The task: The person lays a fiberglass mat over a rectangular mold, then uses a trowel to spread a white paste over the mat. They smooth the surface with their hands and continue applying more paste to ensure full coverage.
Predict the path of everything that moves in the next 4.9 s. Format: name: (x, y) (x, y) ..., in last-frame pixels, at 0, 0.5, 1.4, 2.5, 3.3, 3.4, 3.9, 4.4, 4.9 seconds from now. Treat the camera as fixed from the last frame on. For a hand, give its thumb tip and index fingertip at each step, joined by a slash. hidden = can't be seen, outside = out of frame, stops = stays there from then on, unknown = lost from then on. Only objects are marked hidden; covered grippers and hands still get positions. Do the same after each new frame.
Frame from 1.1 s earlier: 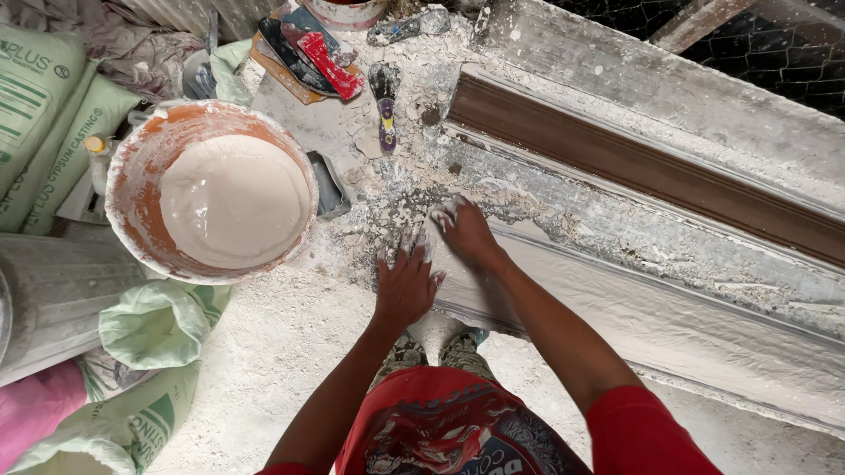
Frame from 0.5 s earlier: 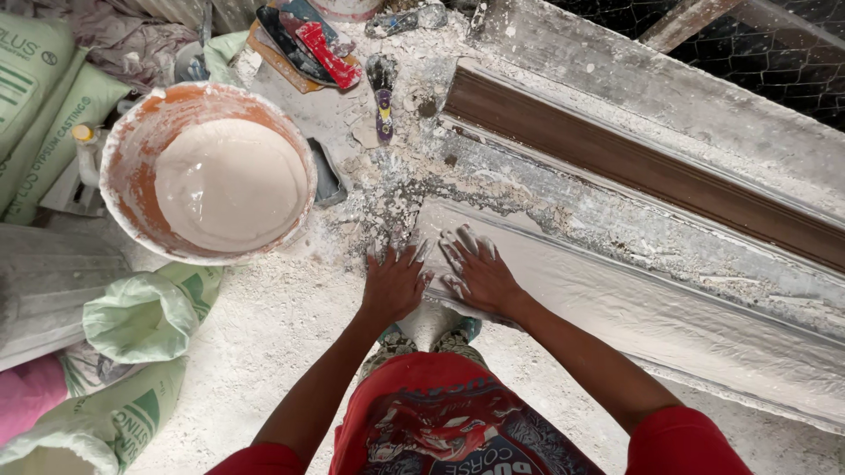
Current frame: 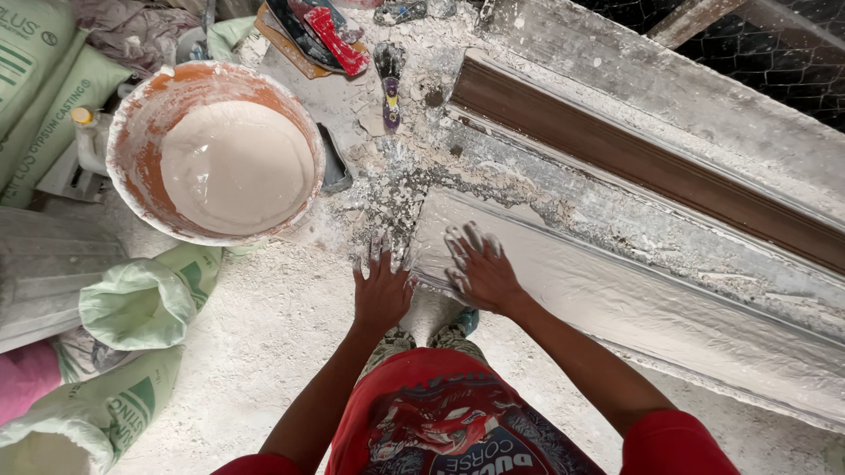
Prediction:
orange bucket of white plaster: (215, 153) (215, 153) (215, 153) (215, 153) (220, 151) (223, 151) (234, 151) (251, 155) (250, 150)
left hand: (412, 282)/(403, 267) (399, 278)/(391, 259) (388, 317)/(369, 297) (163, 250)/(129, 236) (159, 140)/(144, 146) (162, 142)/(145, 147) (180, 151)/(159, 146) (200, 156)/(175, 154) (192, 154)/(171, 151)
right hand: (452, 274)/(450, 236) (469, 277)/(477, 241) (483, 269)/(483, 229) (312, 133)/(290, 104) (266, 194)/(270, 175) (277, 192)/(281, 183) (227, 130)/(252, 130) (294, 207)/(293, 205) (311, 179)/(314, 154)

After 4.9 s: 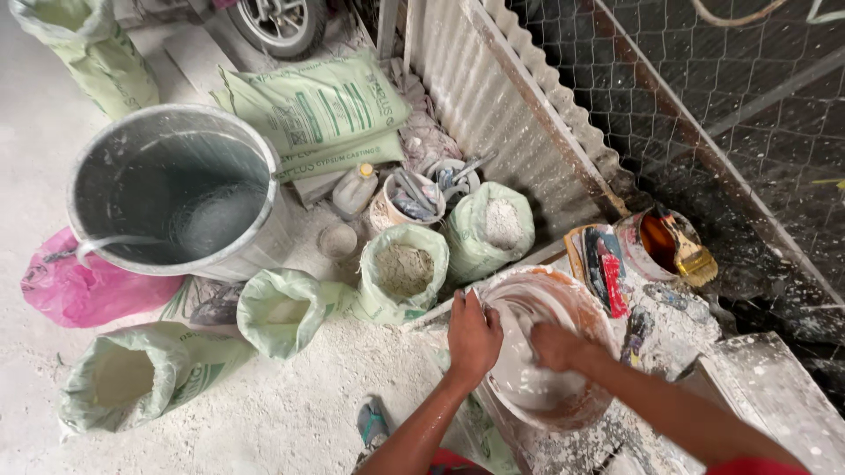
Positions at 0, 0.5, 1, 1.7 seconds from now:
right hand: (523, 362)/(535, 343) (498, 342)/(511, 334) (514, 346)/(515, 348) (491, 356)/(493, 358)

